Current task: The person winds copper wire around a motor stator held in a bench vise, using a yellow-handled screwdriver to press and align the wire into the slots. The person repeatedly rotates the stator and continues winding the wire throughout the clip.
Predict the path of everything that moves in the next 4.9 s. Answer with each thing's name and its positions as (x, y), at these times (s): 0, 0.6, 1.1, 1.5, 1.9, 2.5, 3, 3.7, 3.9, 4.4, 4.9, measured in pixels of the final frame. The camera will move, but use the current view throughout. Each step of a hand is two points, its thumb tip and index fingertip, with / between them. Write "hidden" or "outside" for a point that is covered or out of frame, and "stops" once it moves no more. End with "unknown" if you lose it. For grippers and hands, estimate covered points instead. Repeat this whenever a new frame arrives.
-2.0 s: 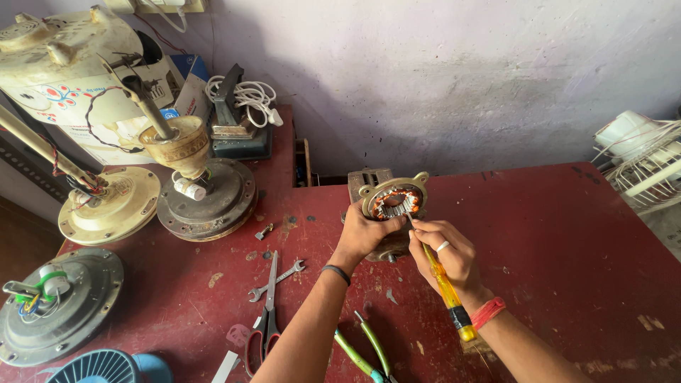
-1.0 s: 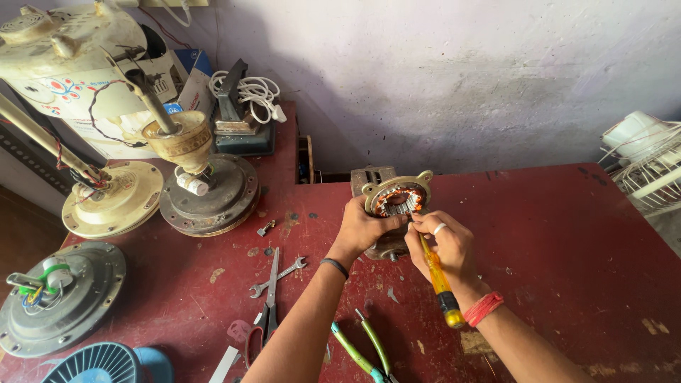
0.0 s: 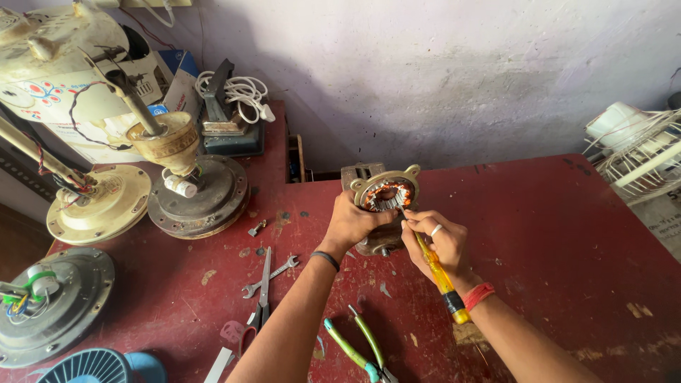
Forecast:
yellow-handled screwdriver: (438, 272) (449, 293) (453, 269) (452, 265) (440, 272) (422, 279) (419, 280) (417, 273) (422, 266) (422, 266) (432, 274)
right hand: (404, 223)/(409, 224) (415, 248)/(421, 249) (409, 232)/(413, 230) (409, 227)/(411, 226) (402, 228)/(407, 231) (395, 231)/(402, 236) (393, 232)/(400, 233) (392, 227)/(398, 227) (394, 221)/(401, 221) (395, 222)/(401, 222) (400, 233)/(405, 232)

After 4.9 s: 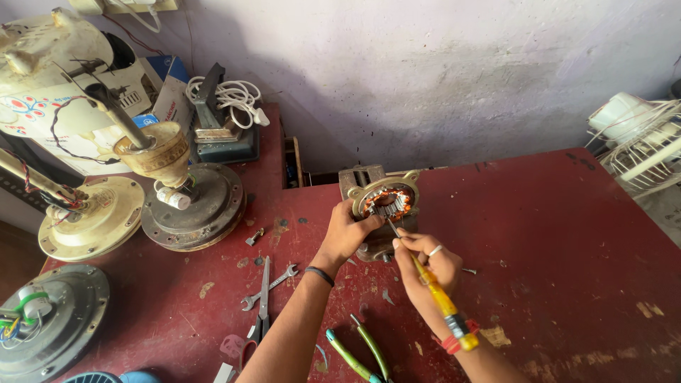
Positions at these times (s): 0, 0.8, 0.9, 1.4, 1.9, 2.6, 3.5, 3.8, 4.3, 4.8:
yellow-handled screwdriver: (432, 285) (455, 281) (463, 285) (454, 264) (453, 256) (470, 214) (461, 246) (480, 208) (463, 199) (453, 189)
left hand: (379, 220)/(380, 209) (381, 220)/(382, 206) (384, 221)/(383, 204) (390, 224)/(387, 199) stops
right hand: (398, 243)/(403, 242) (408, 242)/(411, 243) (417, 246)/(419, 245) (407, 227)/(411, 227) (404, 222)/(411, 226) (413, 213)/(419, 216) (413, 231)/(414, 227) (423, 211)/(428, 212) (411, 210)/(413, 206) (406, 208)/(413, 204)

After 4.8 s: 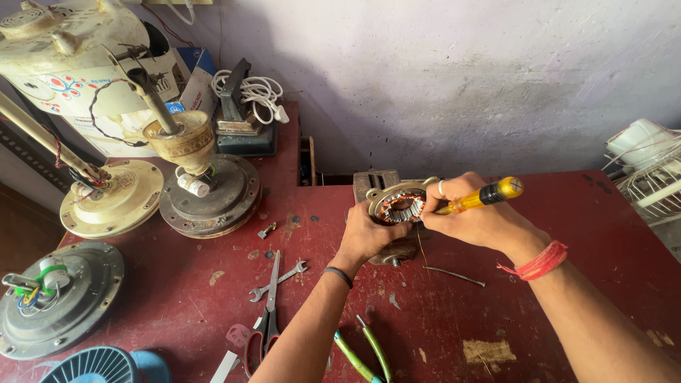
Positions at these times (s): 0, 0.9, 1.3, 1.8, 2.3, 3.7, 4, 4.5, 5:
yellow-handled screwdriver: (472, 200) (520, 222) (548, 188) (459, 124) (414, 133) (415, 140) (414, 127) (409, 126) (405, 126)
right hand: (424, 215)/(431, 212) (453, 219)/(451, 217) (497, 161)/(493, 161) (444, 151)/(439, 160) (402, 176)/(403, 183) (408, 177)/(407, 185) (407, 168)/(408, 179) stops

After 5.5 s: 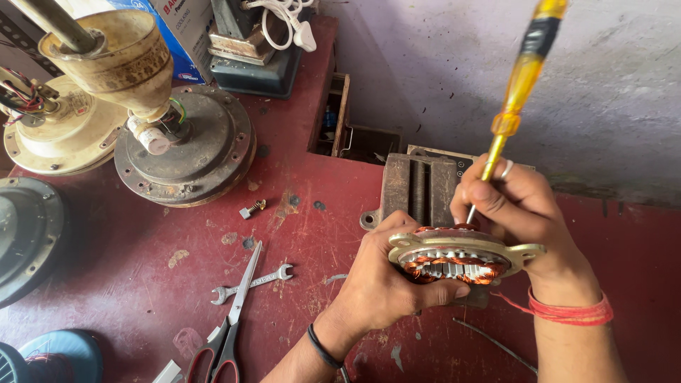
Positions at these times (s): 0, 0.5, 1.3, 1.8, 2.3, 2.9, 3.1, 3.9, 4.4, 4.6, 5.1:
yellow-handled screwdriver: (509, 115) (491, 124) (606, 294) outside stops
motor stator with copper coils: (455, 260) (455, 261) (444, 255) (447, 254) (448, 253) (447, 252) (448, 252) (442, 246) stops
loose strand of copper wire: (465, 315) (465, 315) (465, 315) (465, 315) (465, 315) (465, 315) (465, 315) (457, 319) (458, 307) (454, 300) (457, 292)
left hand: (462, 298)/(451, 251) (460, 299)/(443, 256) (454, 301)/(439, 240) (451, 301)/(453, 251) (450, 304)/(448, 253) (448, 300)/(453, 250) (450, 300)/(450, 249) (444, 290)/(443, 251) (447, 291)/(444, 254) (449, 291)/(444, 254) (447, 298)/(449, 251)
right hand: (474, 183)/(470, 201) (465, 196)/(461, 208) (540, 278)/(538, 301) (489, 311)/(545, 237) (460, 284)/(485, 231) (463, 287)/(490, 231) (464, 284)/(493, 233) (464, 293)/(505, 272) (466, 377)/(466, 366) outside (463, 306)/(470, 292)

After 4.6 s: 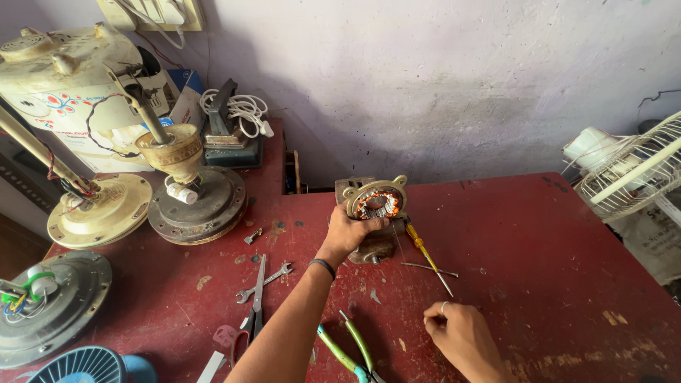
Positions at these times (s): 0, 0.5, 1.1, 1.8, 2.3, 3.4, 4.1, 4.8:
loose strand of copper wire: (402, 253) (390, 222) (388, 244) (385, 239) (394, 236) (383, 218) (394, 273) (396, 285)
left hand: (386, 223)/(379, 208) (385, 223)/(380, 203) (382, 222)/(380, 205) (384, 224)/(381, 207) (384, 224)/(380, 207) (379, 226)/(379, 212) (364, 222)/(370, 196) (369, 222)/(375, 206)
right hand: (432, 322)/(428, 317) (392, 221)/(394, 215) (390, 218)/(395, 219) (383, 231)/(389, 227) (399, 243)/(398, 240) (384, 212)/(384, 203) (389, 216)/(392, 211) (384, 216)/(389, 207)

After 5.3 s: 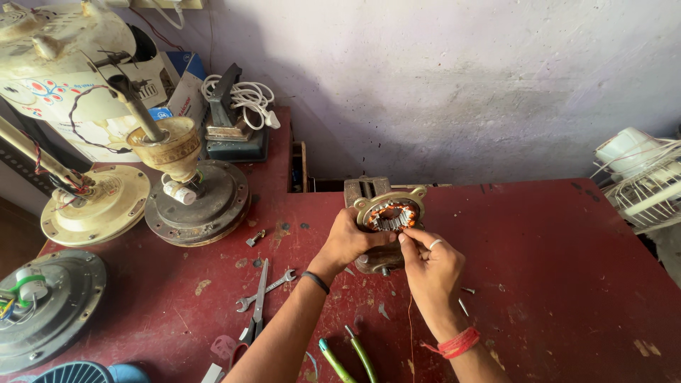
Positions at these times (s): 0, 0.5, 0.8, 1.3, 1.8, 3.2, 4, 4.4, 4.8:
loose strand of copper wire: (410, 300) (410, 294) (411, 292) (411, 297) (411, 295) (451, 292) (460, 325) stops
right hand: (403, 236)/(407, 228) (405, 229)/(411, 227) (403, 230)/(419, 218) (408, 229)/(422, 225) (406, 240)/(411, 236) (472, 318)/(468, 309) (404, 230)/(405, 208) (404, 230)/(410, 197) (405, 232)/(409, 198)

